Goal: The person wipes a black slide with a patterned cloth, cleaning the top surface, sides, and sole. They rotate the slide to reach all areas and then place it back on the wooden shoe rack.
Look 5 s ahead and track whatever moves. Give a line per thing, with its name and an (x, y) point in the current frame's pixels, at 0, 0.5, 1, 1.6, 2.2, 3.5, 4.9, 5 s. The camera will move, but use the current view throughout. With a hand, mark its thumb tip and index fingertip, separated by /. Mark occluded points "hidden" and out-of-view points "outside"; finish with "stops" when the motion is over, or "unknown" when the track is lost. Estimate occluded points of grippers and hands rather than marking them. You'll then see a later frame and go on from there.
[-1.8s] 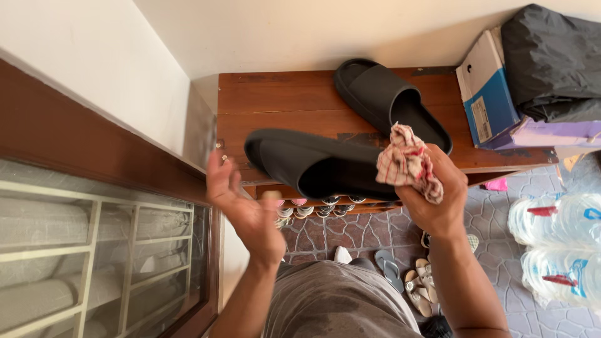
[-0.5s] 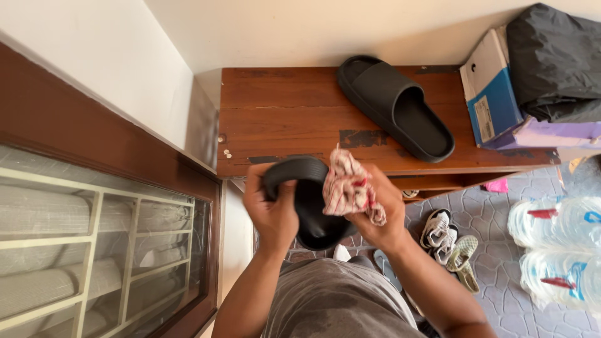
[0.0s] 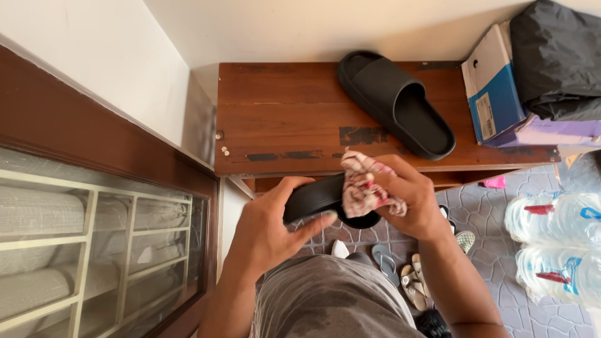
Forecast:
black slide sandal: (327, 199) (336, 154) (319, 173) (334, 154) (328, 164) (344, 174) (335, 175) (326, 182)
red and white checked cloth: (367, 186) (300, 194) (359, 140) (330, 156) (375, 127) (385, 145) (319, 204) (335, 180)
left hand: (327, 217)/(309, 188) (291, 193)/(276, 178) (290, 206)/(279, 183) (299, 197)/(289, 169) (298, 199)/(289, 173) (308, 199)/(314, 173) (321, 204)/(309, 181) (318, 200)/(311, 180)
right hand: (369, 203)/(366, 175) (312, 207)/(313, 189) (349, 153)/(359, 134) (335, 176)/(335, 161) (369, 143)/(373, 132) (387, 154)/(393, 128) (333, 215)/(323, 190) (344, 189)/(334, 172)

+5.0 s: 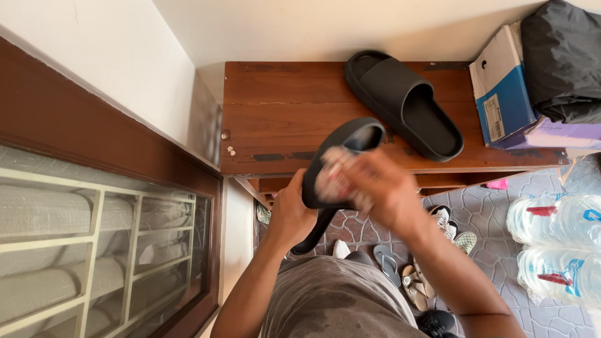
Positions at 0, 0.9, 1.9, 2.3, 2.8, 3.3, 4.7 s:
black slide sandal: (331, 178) (327, 187) (274, 235) (278, 211) (270, 194) (270, 183) (276, 187)
black slide sandal: (404, 104) (404, 104) (404, 104) (404, 104) (404, 104) (404, 104) (390, 115)
red and white checked cloth: (338, 177) (385, 134) (357, 117) (357, 117) (357, 117) (357, 117) (464, 190)
left hand: (322, 196)/(315, 176) (320, 203)/(319, 180) (267, 243)/(260, 225) (269, 224)/(253, 209) (264, 214)/(258, 205) (262, 195)/(262, 194) (407, 121)/(387, 125)
right hand: (350, 186)/(340, 168) (379, 153)/(387, 138) (288, 265)/(296, 226) (278, 230)/(287, 205) (265, 223)/(279, 199) (261, 189)/(270, 168) (508, 194)/(511, 170)

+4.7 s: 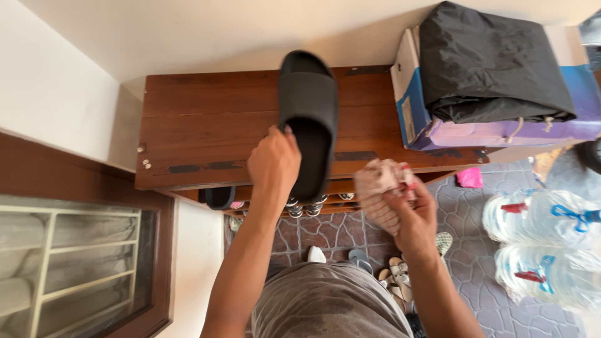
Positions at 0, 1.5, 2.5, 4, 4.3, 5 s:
black slide sandal: (307, 122) (243, 158) (274, 159) (287, 161) (285, 171) (289, 158)
red and white checked cloth: (384, 191) (274, 164) (270, 183) (296, 157) (318, 142) (277, 174)
left hand: (291, 129)/(278, 134) (188, 176)/(180, 158) (229, 177)/(219, 146) (232, 203)/(223, 171) stops
right hand: (387, 193)/(390, 170) (250, 177)/(238, 152) (235, 207)/(218, 187) (269, 170)/(259, 161) (284, 159)/(283, 134) (254, 189)/(242, 169)

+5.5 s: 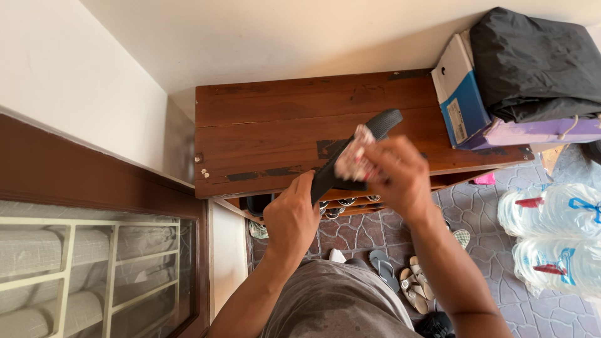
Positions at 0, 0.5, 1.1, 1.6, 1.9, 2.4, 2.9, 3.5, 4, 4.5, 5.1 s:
black slide sandal: (346, 161) (347, 157) (355, 161) (357, 169) (367, 169) (380, 180) (368, 161) (377, 144) (396, 151) (339, 161) (317, 156)
red and white checked cloth: (357, 157) (357, 153) (419, 113) (417, 129) (454, 121) (462, 123) (436, 171) (450, 170) (465, 147) (410, 132) (334, 134)
left hand: (315, 200)/(309, 174) (359, 208)/(315, 153) (373, 187)/(339, 149) (372, 185)/(342, 155) (380, 189)/(349, 157) (372, 194)/(356, 169) (336, 160)/(356, 149) (362, 167)/(362, 143) (360, 165)/(341, 132) (292, 184)/(291, 158) (287, 189)/(279, 163)
right hand: (368, 171)/(361, 147) (359, 166)/(365, 145) (416, 128)/(431, 107) (424, 137)/(431, 123) (446, 128)/(464, 107) (459, 139)/(471, 121) (433, 188)/(435, 167) (437, 190)/(449, 162) (470, 156)/(467, 141) (415, 145)/(416, 122) (336, 151)/(333, 132)

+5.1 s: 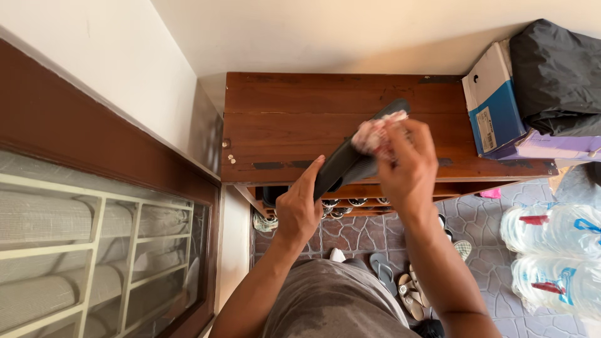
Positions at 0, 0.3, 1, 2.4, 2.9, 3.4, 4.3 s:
black slide sandal: (355, 155) (355, 150) (353, 154) (372, 163) (375, 164) (381, 165) (387, 165)
red and white checked cloth: (378, 134) (337, 163) (365, 128) (410, 124) (404, 133) (424, 127) (469, 126)
left hand: (319, 186)/(317, 158) (317, 194)/(316, 162) (313, 189)/(316, 162) (362, 183)/(344, 156) (402, 169)/(374, 143) (413, 173)/(379, 150) (410, 183)/(380, 151)
right hand: (377, 151)/(379, 132) (345, 177)/(345, 154) (374, 140)/(370, 119) (405, 129)/(414, 107) (405, 145)/(410, 123) (424, 140)/(435, 118) (464, 123)/(478, 106)

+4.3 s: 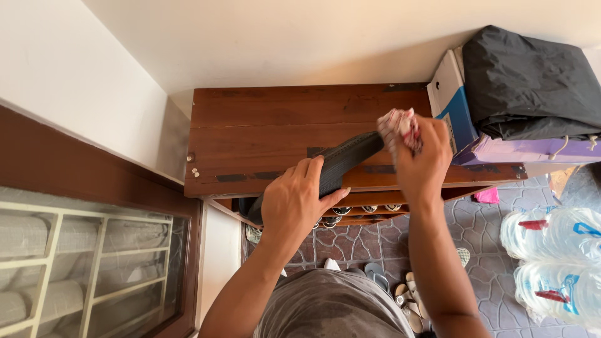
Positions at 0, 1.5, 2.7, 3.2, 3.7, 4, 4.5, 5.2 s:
black slide sandal: (324, 172) (293, 161) (291, 158) (309, 168) (320, 163) (322, 161) (326, 145) (323, 143)
red and white checked cloth: (399, 131) (319, 156) (291, 185) (312, 169) (351, 152) (359, 154) (344, 157) (366, 131)
left hand: (347, 188)/(316, 158) (291, 191)/(266, 164) (265, 179)/(256, 153) (277, 182)/(279, 169) (282, 175)/(285, 164) (282, 172)/(289, 158) (306, 169)/(285, 148) (304, 198)/(291, 151)
right hand: (395, 128)/(405, 111) (323, 171)/(323, 147) (300, 196)/(292, 174) (314, 180)/(313, 166) (345, 166)/(353, 152) (357, 164)/(366, 154) (341, 163)/(348, 143) (360, 137)/(371, 119)

